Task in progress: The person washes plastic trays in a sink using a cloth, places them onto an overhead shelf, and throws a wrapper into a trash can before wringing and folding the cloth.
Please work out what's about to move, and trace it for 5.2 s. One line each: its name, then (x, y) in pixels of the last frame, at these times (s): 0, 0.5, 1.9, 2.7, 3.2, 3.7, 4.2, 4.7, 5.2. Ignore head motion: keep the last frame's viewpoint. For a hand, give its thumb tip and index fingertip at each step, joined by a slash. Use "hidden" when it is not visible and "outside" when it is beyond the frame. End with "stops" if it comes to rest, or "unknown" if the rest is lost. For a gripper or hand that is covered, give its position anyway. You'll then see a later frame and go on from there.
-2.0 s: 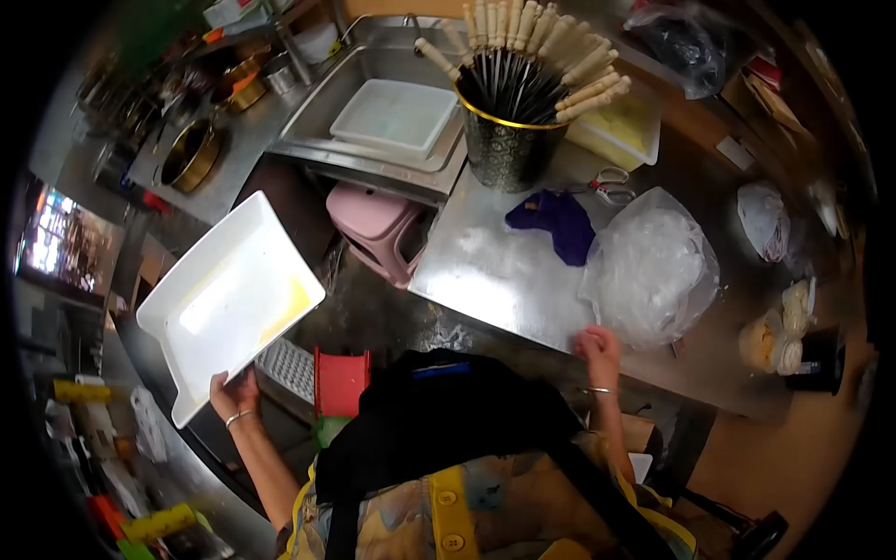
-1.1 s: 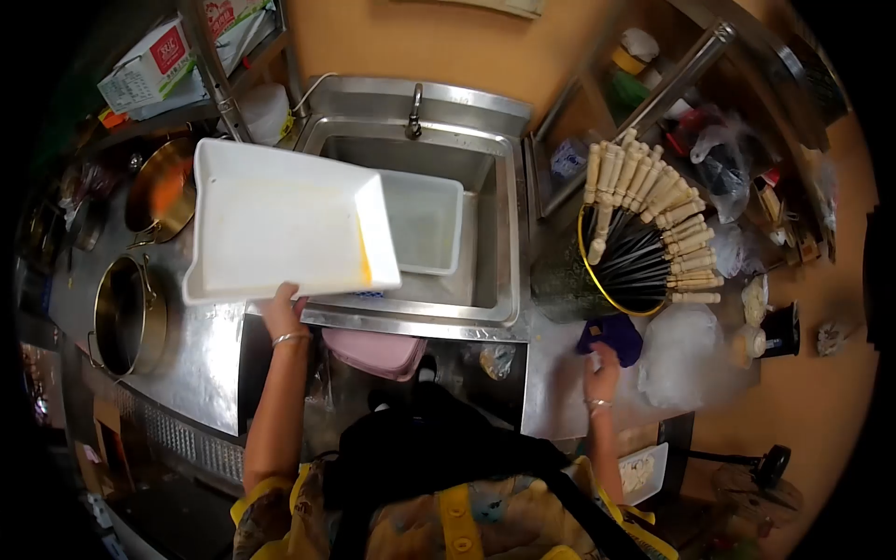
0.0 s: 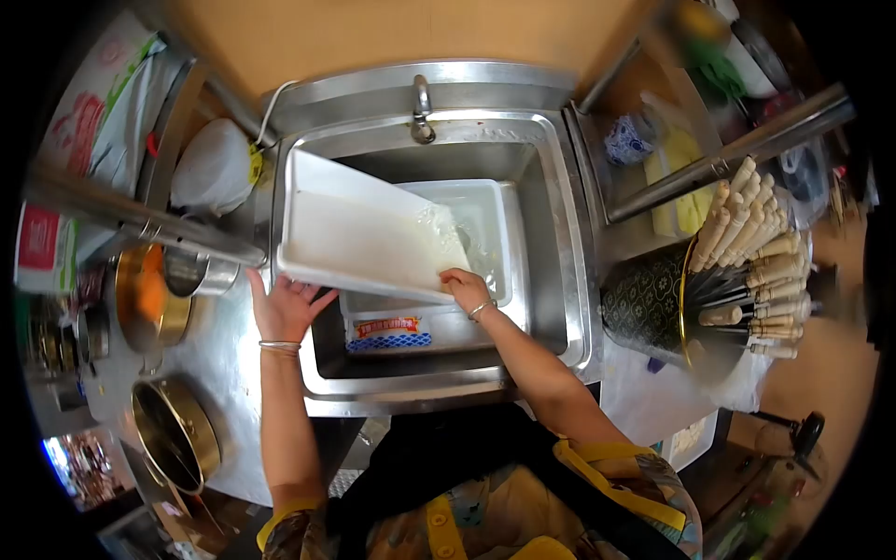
white plastic tray with yellow stain: (367, 231) (351, 251) (336, 249) (348, 257) (350, 259) (351, 263) (351, 265) (359, 266) (371, 270)
purple cloth: (654, 364) (654, 364) (460, 243) (399, 225) (435, 269) (423, 247) (371, 200) (454, 266) (375, 235)
left hand: (250, 267)/(299, 255) (273, 277)/(276, 278) (294, 286)/(283, 232) (311, 283)/(289, 237) (314, 279)/(289, 241) (310, 272)/(289, 247) (307, 295)/(289, 244) (318, 289)/(294, 249) (318, 293)/(300, 251)
right hand: (451, 279)/(442, 276) (527, 326)/(522, 310) (499, 218)/(508, 209) (385, 250)/(385, 244) (426, 285)/(421, 274) (408, 255)/(412, 245) (349, 231)/(344, 224) (427, 283)/(425, 280) (334, 236)/(336, 218)

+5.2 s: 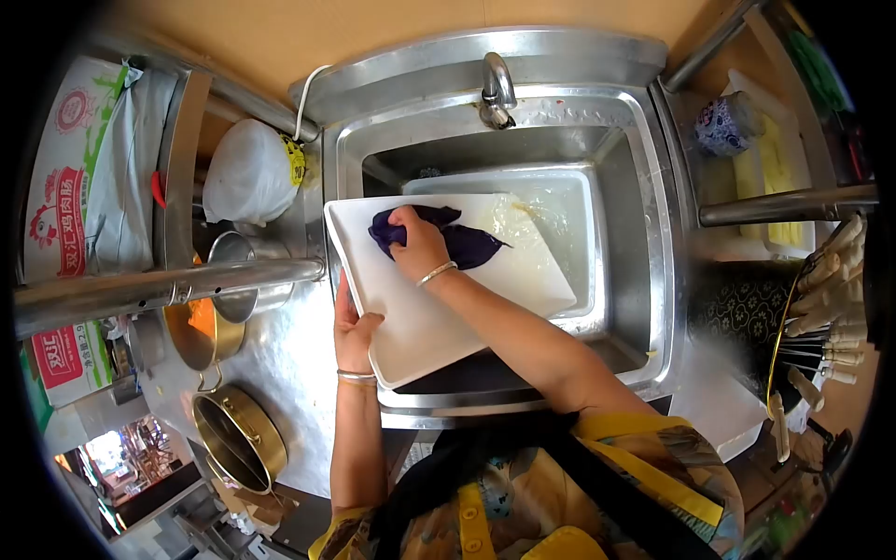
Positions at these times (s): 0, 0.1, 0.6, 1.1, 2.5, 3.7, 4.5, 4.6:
white plastic tray with yellow stain: (441, 287) (444, 285) (453, 275) (444, 261) (444, 301) (371, 545) (381, 349) (388, 345)
purple cloth: (441, 237) (425, 237) (408, 230) (522, 219) (545, 277) (514, 265) (537, 269) (537, 269)
left hand: (380, 319)/(353, 269) (381, 318)/(354, 266) (380, 328)/(353, 273) (343, 316)/(315, 255) (365, 318)/(360, 278) (262, 429)/(225, 393) (303, 419)/(272, 381) (310, 412)/(277, 370)
right hand: (392, 243)/(393, 222) (367, 244)/(370, 219) (341, 226)/(351, 210) (541, 232)/(542, 211) (503, 311)/(503, 296) (537, 263)/(537, 240) (532, 231)/(556, 226) (537, 224)/(559, 221)

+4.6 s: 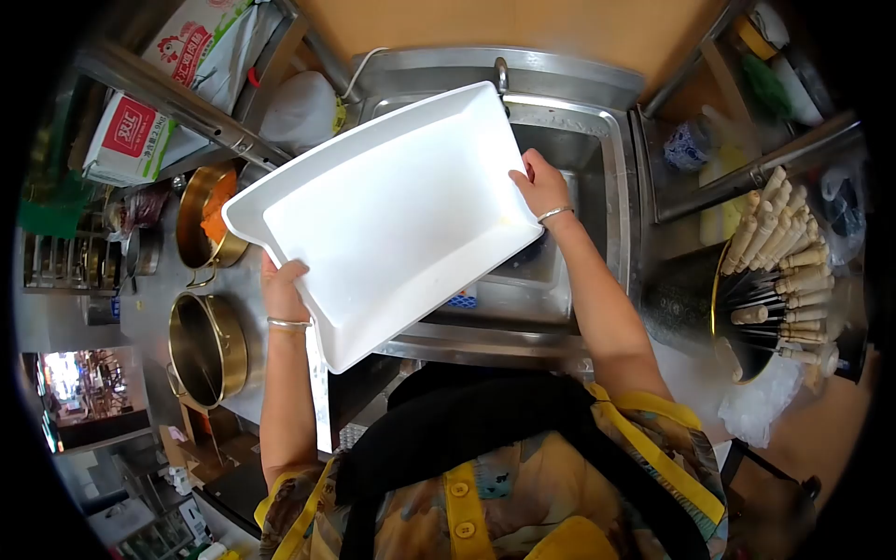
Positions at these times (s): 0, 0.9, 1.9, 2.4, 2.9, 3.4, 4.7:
white plastic tray with yellow stain: (385, 220) (529, 131) (653, 505) (675, 437) (669, 368) stops
white plastic tray with chili residue: hidden (369, 249) (382, 241) (394, 236) (367, 231) (390, 222) (390, 236)
left hand: (302, 268)/(289, 229) (325, 245)/(325, 226) (320, 252)/(336, 220) (325, 256)/(335, 233) (292, 269)/(295, 239) (302, 278)/(306, 269) (333, 272)/(340, 243)
right hand: (513, 175)/(530, 174) (688, 203)/(697, 189) (601, 555)/(608, 555) (602, 459)/(596, 463) (697, 120)/(698, 120) (696, 126)/(698, 133) (372, 246)/(364, 214)

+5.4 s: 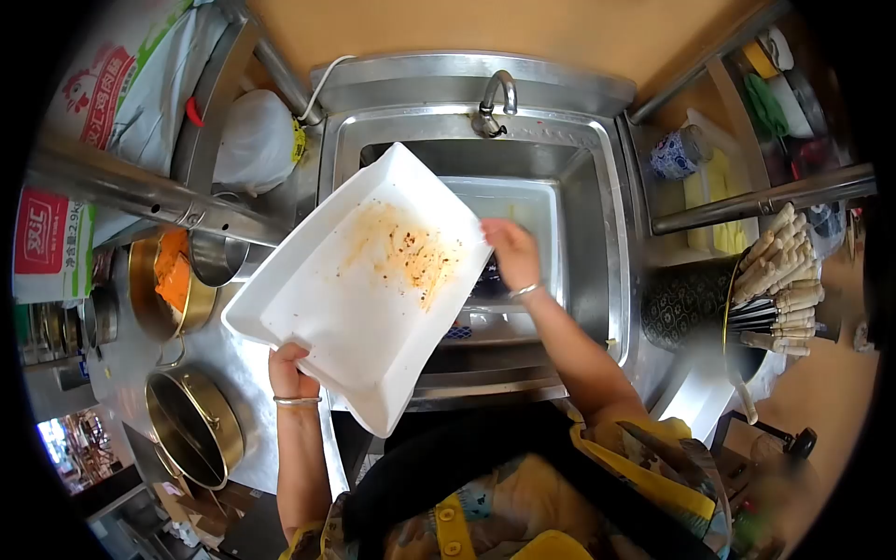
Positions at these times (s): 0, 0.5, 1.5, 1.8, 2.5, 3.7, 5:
white plastic tray with chili residue: (361, 284) (354, 277) (385, 280) (389, 278) (386, 269) (412, 248) (397, 254)
purple cloth: (489, 280) (491, 265) (443, 211) (377, 246) (414, 279) (423, 208) (487, 236)
left hand: (303, 350)/(299, 314) (290, 350)/(284, 321) (335, 317)/(329, 284) (337, 309)/(333, 285) (314, 279)/(327, 272) (340, 251)/(343, 249) (325, 234)/(324, 234)
right hand: (488, 232)/(485, 222) (505, 250)/(506, 238) (426, 231)/(426, 217) (365, 284)/(361, 265) (413, 307)/(407, 295) (413, 249)/(409, 224) (471, 258)/(474, 248)

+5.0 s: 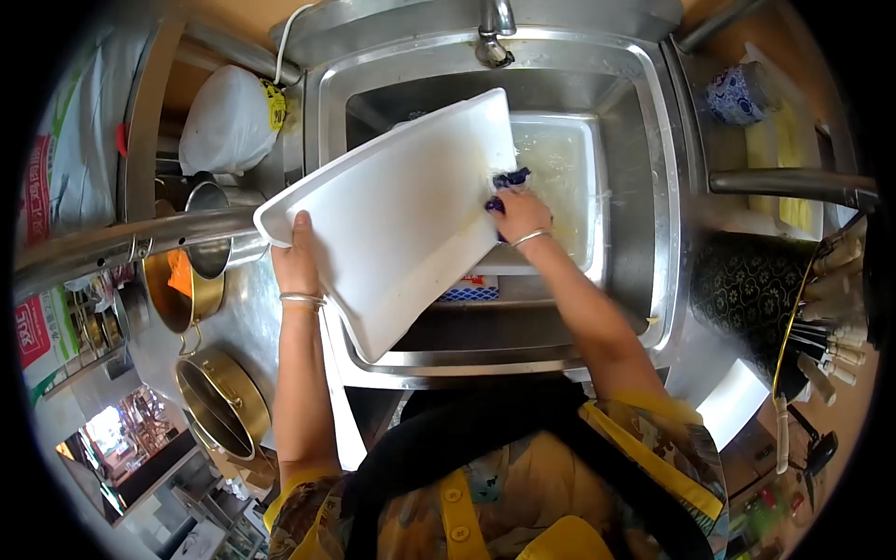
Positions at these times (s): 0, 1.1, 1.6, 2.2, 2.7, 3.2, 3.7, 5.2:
white plastic tray with chili residue: (392, 221) (384, 224) (365, 230) (339, 243) (362, 222) (370, 220) (443, 210) (373, 254)
purple cloth: (505, 188) (352, 279) (466, 196) (489, 201) (454, 151) (544, 227) hidden (539, 201)
left hand: (302, 213)/(306, 209) (287, 196)/(292, 194) (276, 207)/(279, 204) (247, 247)/(245, 238) (255, 267)/(255, 257) (256, 263)/(266, 251) (345, 220)/(361, 216) (275, 265)/(284, 261)
right hand: (489, 213)/(493, 201) (354, 334)/(345, 326) (458, 219)/(453, 212) (471, 228)/(470, 226) (439, 183)/(434, 170) (556, 139)/(562, 117) (434, 107)/(422, 80) (526, 208)/(529, 191)

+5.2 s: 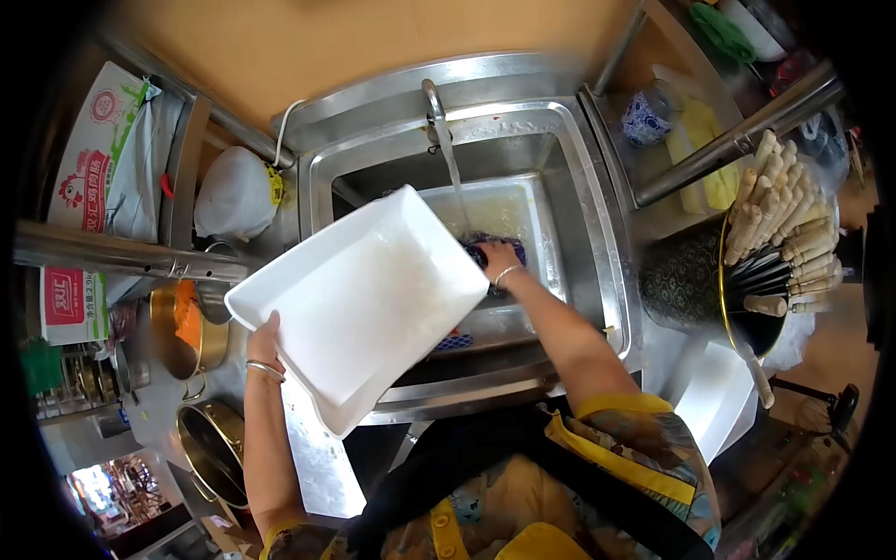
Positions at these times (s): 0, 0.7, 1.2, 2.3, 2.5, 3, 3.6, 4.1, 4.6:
white plastic tray with chili residue: (358, 304) (357, 313) (337, 310) (459, 251) (488, 234) (450, 255) (272, 272) (252, 290) (292, 272)
purple cloth: (493, 251) (407, 275) (421, 253) hidden hidden hidden (476, 258) stops
left hand: (277, 310)/(284, 310) (287, 308)/(285, 302) (276, 323)/(270, 309) (374, 262)/(362, 252) (413, 245)/(405, 242) (365, 281)/(373, 262) (199, 317)/(180, 284) (182, 370)/(173, 362) (212, 376)/(203, 344)
right hand: (483, 259)/(484, 245) (307, 264)/(315, 254) (340, 230)/(346, 227) (566, 269)/(563, 252) (583, 281)/(583, 256) (560, 277)/(560, 269) (466, 143)/(457, 132) (481, 141)/(462, 125) (407, 358)/(418, 330)

